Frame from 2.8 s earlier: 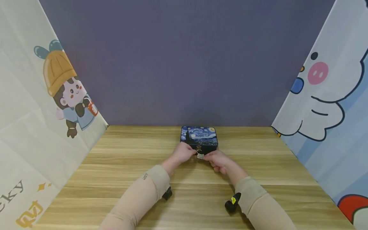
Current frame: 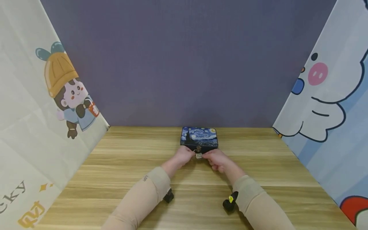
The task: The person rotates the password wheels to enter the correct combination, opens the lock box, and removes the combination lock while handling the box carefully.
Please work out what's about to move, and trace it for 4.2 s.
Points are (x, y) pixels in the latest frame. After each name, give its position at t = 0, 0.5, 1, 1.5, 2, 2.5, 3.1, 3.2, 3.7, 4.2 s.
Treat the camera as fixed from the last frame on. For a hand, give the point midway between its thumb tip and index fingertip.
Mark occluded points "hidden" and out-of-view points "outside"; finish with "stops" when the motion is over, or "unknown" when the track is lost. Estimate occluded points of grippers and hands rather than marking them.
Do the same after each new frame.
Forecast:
small metal combination padlock: (198, 155) (194, 156) (194, 156) (194, 160) (192, 170) (192, 178) stops
left hand: (195, 157) (192, 156) (188, 156) (190, 161) (187, 172) (186, 180) (185, 181) (185, 181) stops
right hand: (205, 159) (199, 158) (199, 158) (199, 164) (197, 174) (197, 183) stops

